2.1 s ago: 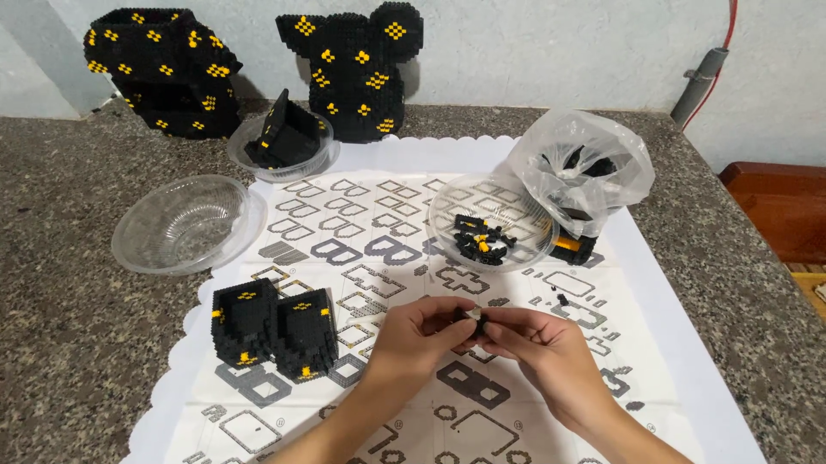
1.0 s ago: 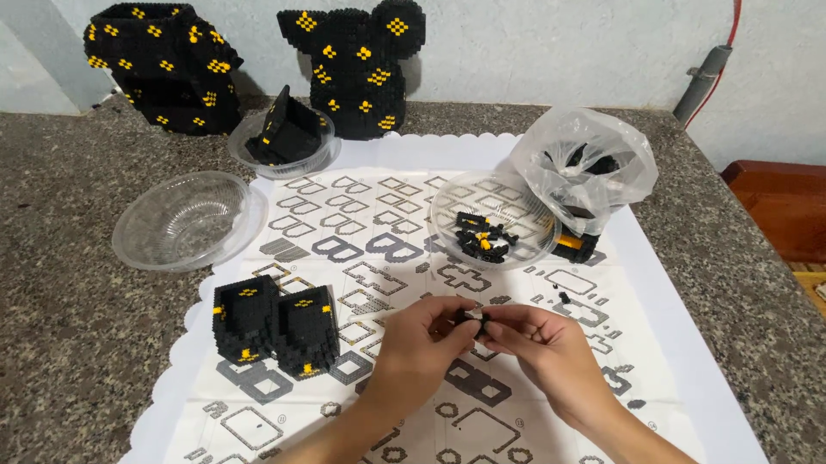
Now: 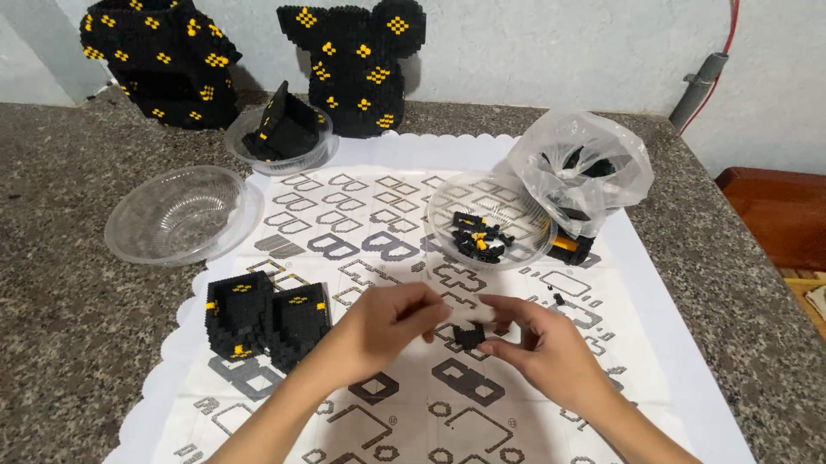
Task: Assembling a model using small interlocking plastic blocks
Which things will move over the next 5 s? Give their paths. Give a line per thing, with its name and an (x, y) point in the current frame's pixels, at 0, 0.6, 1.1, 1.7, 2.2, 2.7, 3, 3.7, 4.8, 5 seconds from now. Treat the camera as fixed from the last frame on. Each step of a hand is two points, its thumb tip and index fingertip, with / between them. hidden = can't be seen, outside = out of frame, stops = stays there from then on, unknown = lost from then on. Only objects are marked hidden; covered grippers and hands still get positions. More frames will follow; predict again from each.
small white plastic hammer: (452, 314) (449, 320) (449, 326) (445, 323) (458, 316) (446, 328) (440, 305) (452, 325) (448, 334) (422, 300)
left hand: (447, 309)/(435, 338) (444, 316)/(430, 344) (445, 321)/(451, 333) (444, 321)/(452, 321) (450, 313)/(461, 313) (442, 325)/(448, 333) (423, 311)/(439, 311) (451, 318)/(454, 332) (453, 334)/(454, 324) (435, 299)/(436, 297)

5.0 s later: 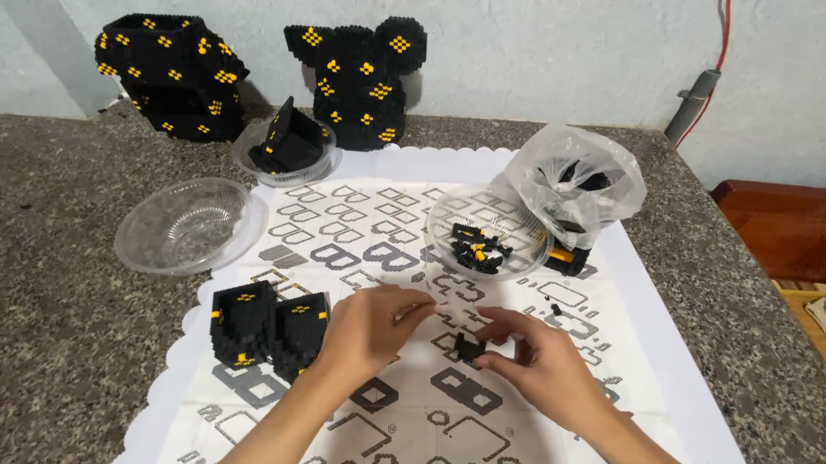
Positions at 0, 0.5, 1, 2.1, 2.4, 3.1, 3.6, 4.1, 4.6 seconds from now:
small white plastic hammer: (421, 308) (379, 314) stops
tiny black block: (556, 309) (556, 309) (556, 306) (488, 333) (484, 339) (484, 342) (483, 340) hidden hidden
left hand: (433, 308)/(434, 305) (475, 355)/(477, 333) (465, 339)/(468, 331) (468, 341)/(472, 332) (470, 345)/(476, 337) (471, 344)/(477, 338) (472, 345)/(478, 338) (473, 341)/(479, 334) (475, 340)/(483, 332)
right hand: (477, 360)/(475, 312) (484, 353)/(480, 308) (557, 313)/(555, 304) (496, 340)/(486, 329) (490, 342)/(487, 331) (492, 344)/(490, 333) (492, 343)/(488, 330) (491, 338)/(485, 321) (488, 341)/(486, 319)

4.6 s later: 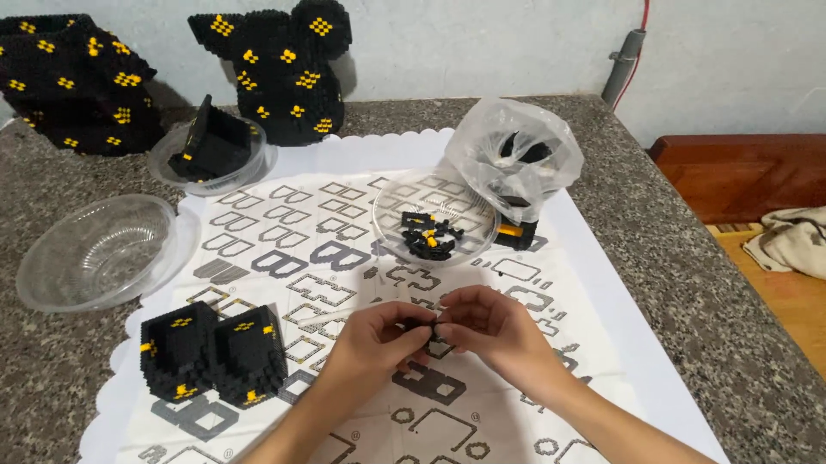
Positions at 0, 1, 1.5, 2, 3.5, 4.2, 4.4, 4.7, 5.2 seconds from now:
small black block assembly: (426, 327) (430, 333) (430, 333) (428, 337) (426, 340) stops
small white plastic hammer: (333, 316) (333, 316) (380, 305) (365, 275) (415, 318) (411, 326) (407, 324) (406, 326) (399, 332)
left hand: (429, 329)/(437, 320) (342, 289)/(339, 291) (370, 333)/(368, 300) (355, 277)/(360, 298) (416, 325)/(423, 324) (416, 329)/(422, 331) (414, 326)/(414, 333) (407, 334)/(407, 335) (401, 338)/(396, 350)
right hand: (442, 329)/(439, 306) (450, 332)/(441, 321) (446, 339)/(439, 323) (445, 338)/(437, 322) (440, 340)/(437, 293) (445, 352)/(431, 298) stops

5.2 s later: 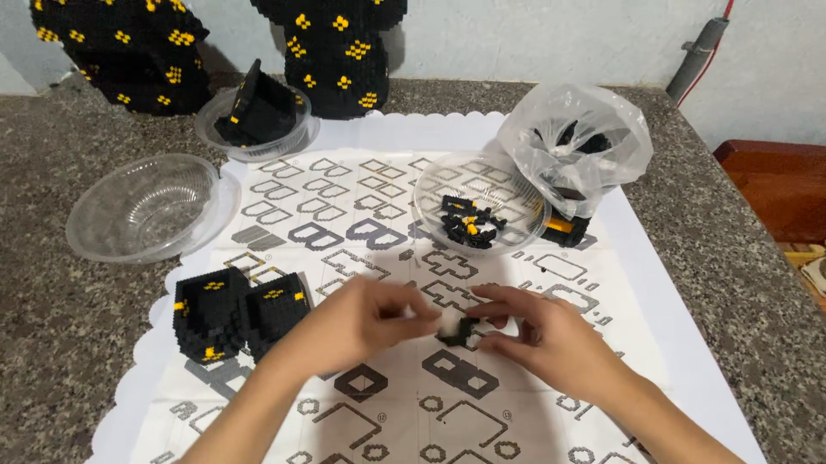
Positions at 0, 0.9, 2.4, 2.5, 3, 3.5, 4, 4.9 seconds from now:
small white plastic hammer: (435, 318) (438, 313) (447, 314) (449, 313) (450, 313) (449, 317) (357, 291) (357, 291)
left hand: (439, 325)/(432, 337) (459, 313)/(456, 316) (467, 317)/(466, 319) (465, 316)/(466, 311) (466, 318)/(469, 313) (457, 322)/(461, 313) (398, 287)/(404, 267) (447, 313)/(454, 288)
right hand: (479, 344)/(469, 290) (477, 341)/(470, 291) (477, 345)/(470, 287) (477, 344)/(470, 288) (477, 344)/(472, 288) (476, 344)/(471, 286) (477, 330)/(464, 291) (511, 287)/(511, 272)

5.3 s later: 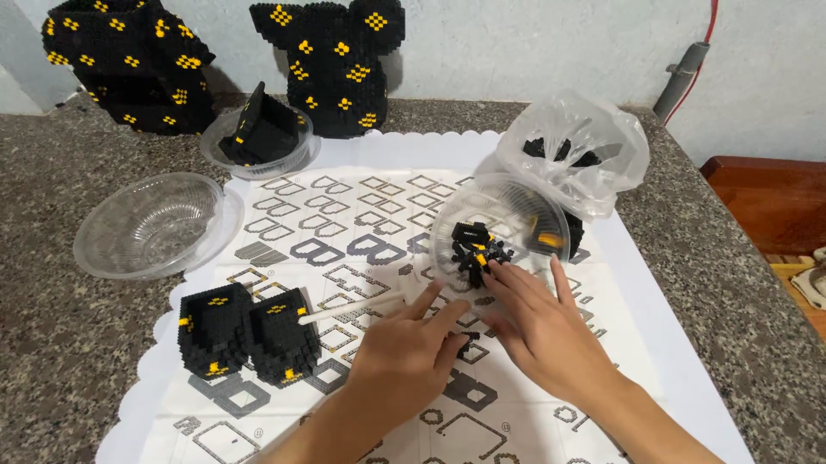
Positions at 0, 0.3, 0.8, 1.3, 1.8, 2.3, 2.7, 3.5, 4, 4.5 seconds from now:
small black block assembly: (465, 344) (465, 344) (465, 344) (465, 344) (462, 339) (462, 343) (460, 327) stops
clear plastic bowl of black and yellow blocks: (499, 236) (499, 237) (498, 238) (497, 233) (485, 227) stops
left hand: (461, 337)/(464, 309) (463, 336)/(465, 304) (462, 335)/(461, 303) (454, 331)/(459, 286) (466, 351)/(457, 333) (469, 354)/(462, 342) (465, 337)/(475, 313) (473, 339)/(472, 315) (471, 334)/(468, 310) (472, 332)/(468, 310)
right hand: (486, 321)/(484, 279) (481, 331)/(480, 284) (488, 325)/(488, 291) (504, 317)/(502, 295) (501, 310)/(501, 296) (501, 307)/(488, 309) (500, 320)/(486, 301) (491, 327)/(480, 308) stops

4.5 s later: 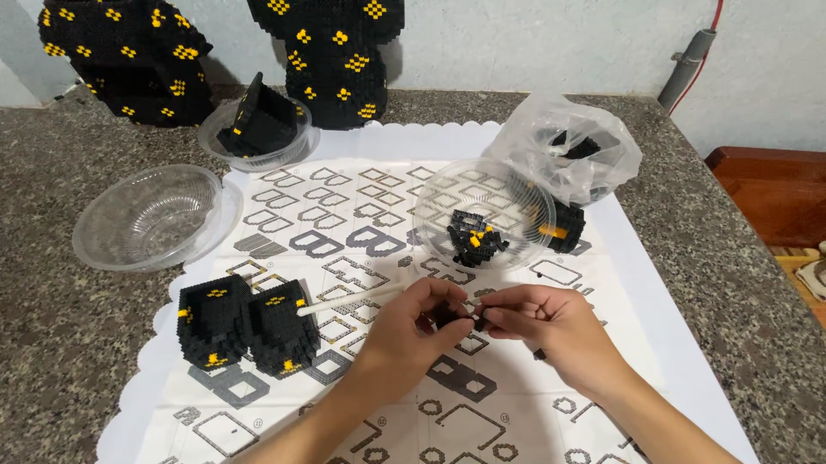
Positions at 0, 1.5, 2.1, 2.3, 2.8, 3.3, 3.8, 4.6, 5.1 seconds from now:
small black block assembly: (453, 317) (446, 342) (451, 346) (451, 348) (444, 342) (443, 349) (451, 345) stops
small white plastic hammer: (357, 298) (400, 289) (450, 319) (450, 330) (446, 308) (438, 328) (428, 338) (415, 336) (419, 342)
left hand: (470, 323)/(466, 301) (382, 295)/(393, 292) (445, 327)/(454, 322) (446, 339)/(454, 341) (451, 320)/(457, 314) (443, 337)/(449, 340) (428, 351)/(430, 348) (418, 344)/(412, 349) (421, 351)/(421, 352)
right hand: (491, 317)/(480, 301) (469, 349)/(461, 311) (456, 357)/(466, 285) (461, 360)/(463, 287) (454, 359)/(464, 289) (455, 360)/(461, 291) stops

